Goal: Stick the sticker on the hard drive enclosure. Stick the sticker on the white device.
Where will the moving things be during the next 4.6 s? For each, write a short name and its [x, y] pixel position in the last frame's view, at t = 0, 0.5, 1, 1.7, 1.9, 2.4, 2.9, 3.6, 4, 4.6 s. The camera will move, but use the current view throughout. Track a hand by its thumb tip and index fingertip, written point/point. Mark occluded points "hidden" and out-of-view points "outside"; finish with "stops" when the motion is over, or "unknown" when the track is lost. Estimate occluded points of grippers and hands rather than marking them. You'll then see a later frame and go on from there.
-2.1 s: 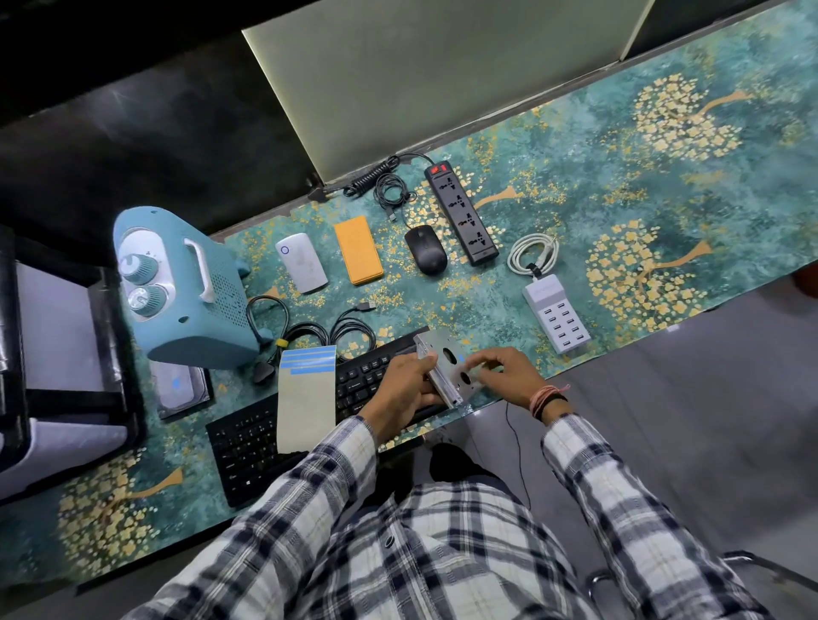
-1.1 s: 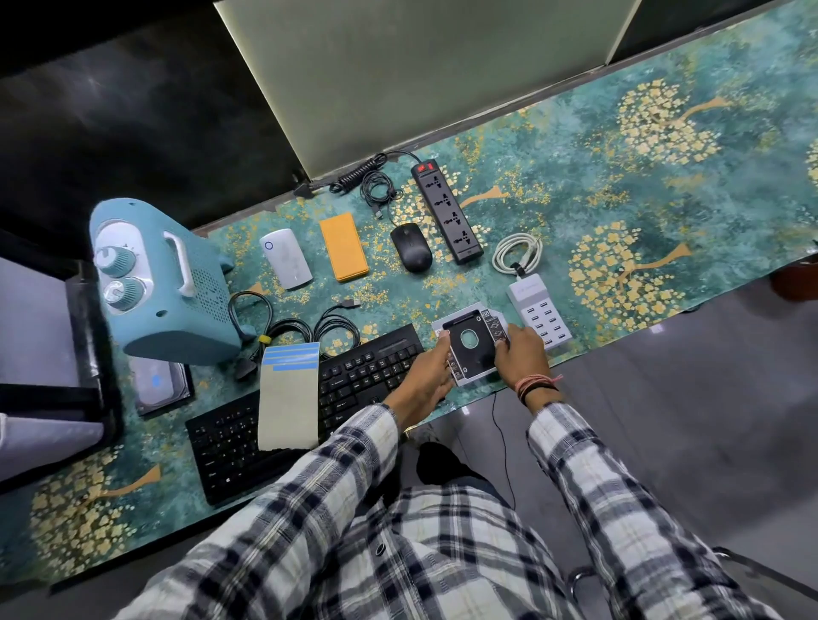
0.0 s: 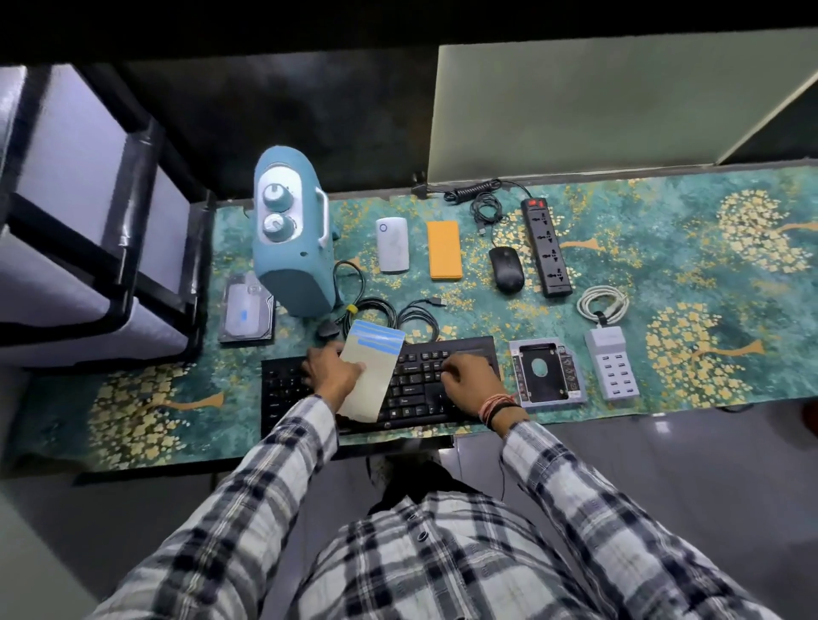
sheet of blue stickers: [369, 371] [392, 372] [424, 367] [443, 361] [423, 364] [396, 377] stops
small white device: [392, 244] [392, 244] [392, 244] [392, 244] [392, 244] [392, 244] [392, 244] [402, 246] [443, 279] [453, 280]
small blue sticker: hidden hidden hidden [460, 325] [471, 317] [488, 337] [489, 336] [508, 340] hidden hidden
left hand: [365, 367]/[352, 355] [388, 359]/[395, 350] [424, 347]/[435, 339] [437, 351]/[445, 341] [414, 358]/[423, 347] [384, 373]/[375, 365] [406, 324]/[399, 323] [401, 270]/[398, 266] [439, 301]/[434, 302] [452, 304]/[451, 304]
right hand: [446, 373]/[447, 381] [420, 350]/[419, 341] [439, 332]/[438, 326] [464, 321]/[458, 328] [471, 318]/[468, 326] [489, 326]/[491, 340] [496, 330]/[497, 346] [509, 335]/[509, 346] [486, 291]/[484, 294] [465, 291]/[470, 296]

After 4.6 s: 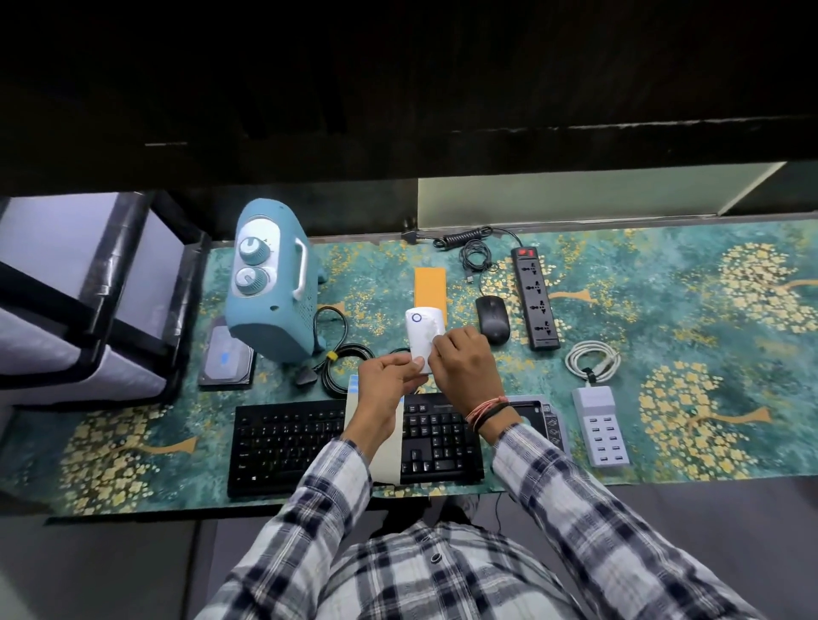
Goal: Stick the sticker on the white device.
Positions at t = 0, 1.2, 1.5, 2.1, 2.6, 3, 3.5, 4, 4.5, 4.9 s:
sheet of blue stickers: [378, 431] [378, 431] [378, 431] [378, 431] [378, 431] [378, 431] [375, 429] [404, 413] [408, 419] [409, 419]
small white device: [426, 337] [429, 342] [423, 346] [379, 307] stops
small blue sticker: hidden hidden [427, 354] [382, 314] stops
left hand: [423, 363]/[422, 363] [418, 366]/[419, 365] [411, 372]/[415, 368] [371, 333]/[369, 326] [373, 328]/[370, 321] [365, 332]/[363, 324] [362, 407]/[349, 392] [386, 390]/[394, 393] [400, 386]/[411, 391] [403, 387]/[413, 391]
right hand: [439, 349]/[443, 354] [431, 344]/[438, 359] [442, 353]/[436, 363] [481, 388]/[474, 398] [488, 397]/[479, 401] [485, 396]/[476, 398] [458, 391]/[451, 398] [422, 390]/[421, 386] [412, 395]/[416, 393] [415, 393]/[418, 398]

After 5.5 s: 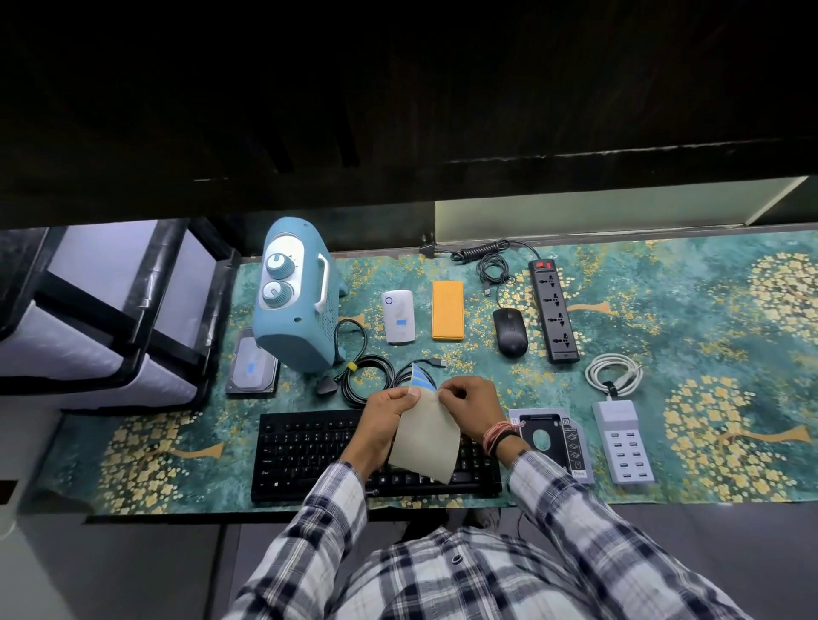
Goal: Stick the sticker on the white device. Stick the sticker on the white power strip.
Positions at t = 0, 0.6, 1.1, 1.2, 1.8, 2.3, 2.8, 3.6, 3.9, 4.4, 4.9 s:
sheet of blue stickers: [426, 426] [403, 433] [404, 433] [402, 430] [394, 426] stops
white USB power strip: [624, 442] [624, 442] [624, 442] [624, 442] [624, 442] [623, 439] [626, 441] [593, 423] stops
small blue sticker: [438, 392] [460, 394] [483, 405] [487, 405] [582, 429] [664, 450] [684, 443] [628, 414] [616, 419] stops
left hand: [419, 394]/[428, 401] [385, 405]/[383, 402] [419, 423]/[412, 407] [417, 422]/[410, 404] [538, 428]/[544, 421] [625, 462]/[631, 468] [655, 453]/[633, 460] [602, 419]/[603, 431] [603, 418]/[606, 430] stops
right hand: [443, 393]/[437, 399] [462, 395]/[462, 406] [493, 401]/[494, 417] [497, 401]/[497, 418] [573, 407]/[567, 410] [670, 451]/[655, 461] [695, 441]/[667, 451] [636, 420]/[628, 416] [625, 424]/[619, 418] stops

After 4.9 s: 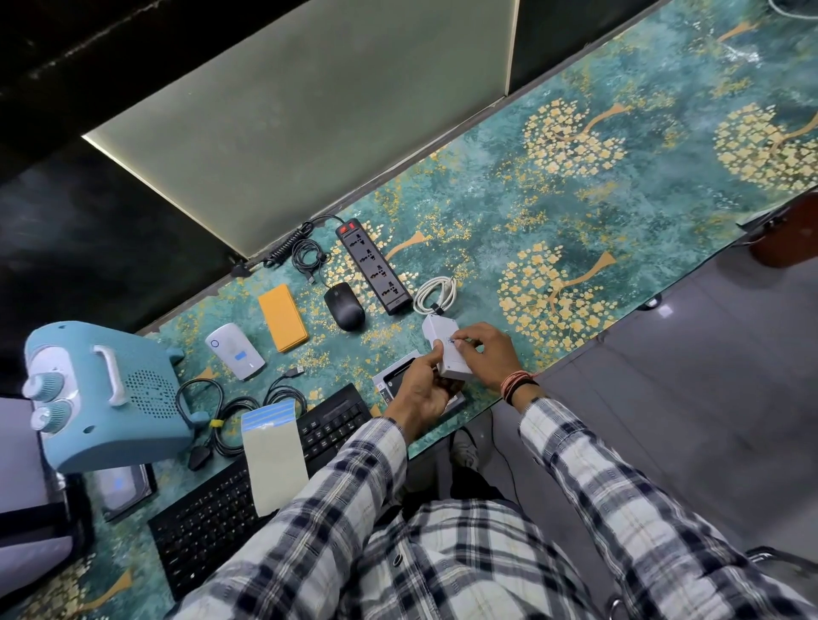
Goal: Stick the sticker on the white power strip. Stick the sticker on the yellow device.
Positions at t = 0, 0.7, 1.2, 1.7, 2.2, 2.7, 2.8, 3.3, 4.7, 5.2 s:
sheet of blue stickers: [274, 456] [274, 456] [274, 456] [274, 456] [274, 456] [274, 457] [275, 454] [283, 449] [243, 470] [243, 470]
white USB power strip: [446, 346] [454, 347] [474, 346] [475, 346] stops
small blue sticker: hidden hidden hidden hidden hidden hidden hidden [296, 406] [333, 385] [323, 365]
left hand: [441, 344]/[457, 350] [433, 337]/[468, 359] [457, 333]/[473, 359] [451, 329]/[465, 361] [386, 358]/[393, 368] [283, 435]/[242, 445] [282, 436]/[240, 442] [287, 428]/[291, 420] [266, 390]/[262, 387] [306, 324]/[263, 321]
right hand: [460, 342]/[453, 341] [460, 337]/[460, 352] [491, 346]/[483, 354] [489, 349]/[483, 357] [427, 336]/[422, 330] [334, 391]/[331, 387] [328, 393]/[324, 390] [301, 409]/[301, 402] [337, 382]/[346, 394] [368, 386]/[378, 397]

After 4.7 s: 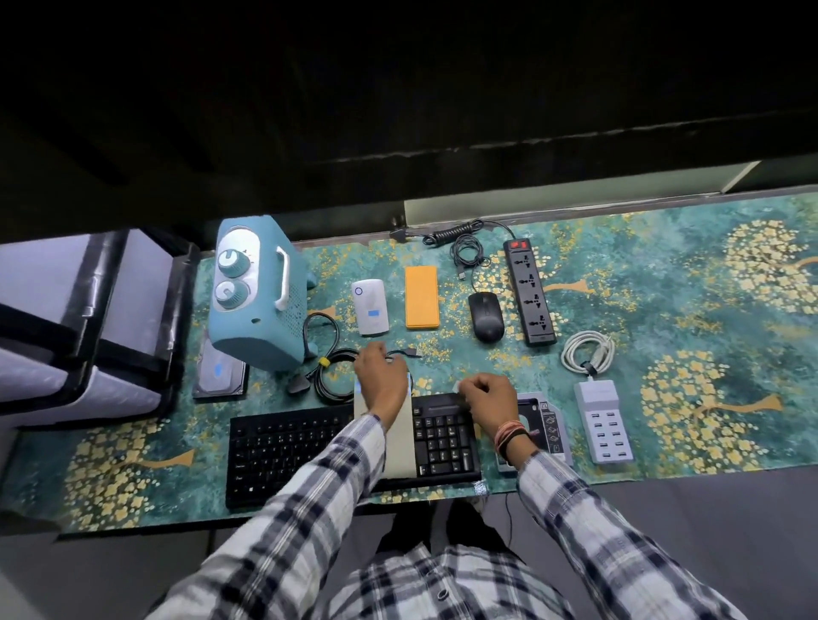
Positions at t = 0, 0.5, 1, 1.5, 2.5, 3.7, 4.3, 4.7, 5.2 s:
yellow rectangular device: [421, 297] [422, 295] [429, 347] [419, 365] [423, 366] [432, 355] [438, 347] [424, 307] [423, 308]
small blue sticker: [459, 387] [466, 366] [473, 343] [432, 348] [429, 359] hidden hidden hidden hidden
left hand: [394, 360]/[388, 354] [444, 316]/[405, 292] [413, 349]/[438, 356] [403, 372]/[435, 374] [407, 370]/[434, 371] [432, 372]/[430, 348] [426, 379]/[433, 385] [417, 337]/[411, 338] [416, 338]/[400, 333]
right hand: [463, 387]/[469, 402] [497, 407]/[505, 424] [479, 343]/[480, 356] [436, 349]/[434, 349] [434, 358]/[433, 358] [437, 343]/[432, 355] [452, 350]/[452, 348] [490, 376]/[487, 373] [489, 377]/[489, 375]

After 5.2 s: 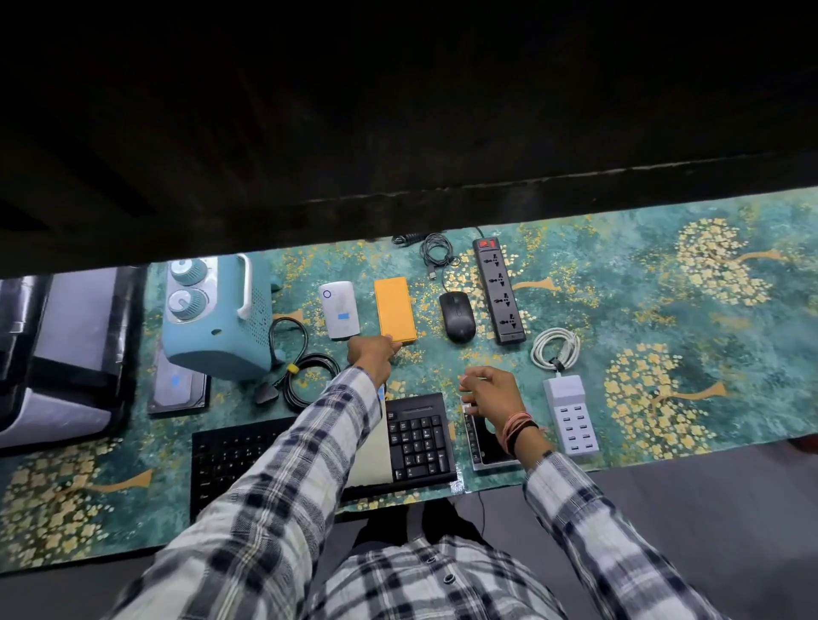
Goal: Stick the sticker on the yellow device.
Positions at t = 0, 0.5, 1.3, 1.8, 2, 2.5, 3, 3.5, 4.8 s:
sheet of blue stickers: [368, 438] [362, 436] [371, 435] [376, 430] [376, 429] [370, 428] [370, 430] [370, 427] [356, 415]
small blue sticker: hidden hidden hidden hidden hidden hidden [397, 390] [396, 390] [465, 382]
left hand: [388, 339]/[372, 335] [359, 385]/[331, 390] [375, 399]/[347, 408] [380, 420]/[390, 403] [378, 419]/[388, 399] [370, 421]/[383, 403] [370, 425]/[382, 407] [370, 423]/[382, 402] [432, 352]/[414, 345]
right hand: [463, 378]/[463, 376] [438, 384]/[435, 385] [413, 407]/[405, 399] [398, 402]/[396, 399] [395, 400]/[396, 393] [399, 400]/[396, 400] [401, 396]/[398, 404] [396, 395]/[395, 399] [473, 384]/[465, 388]

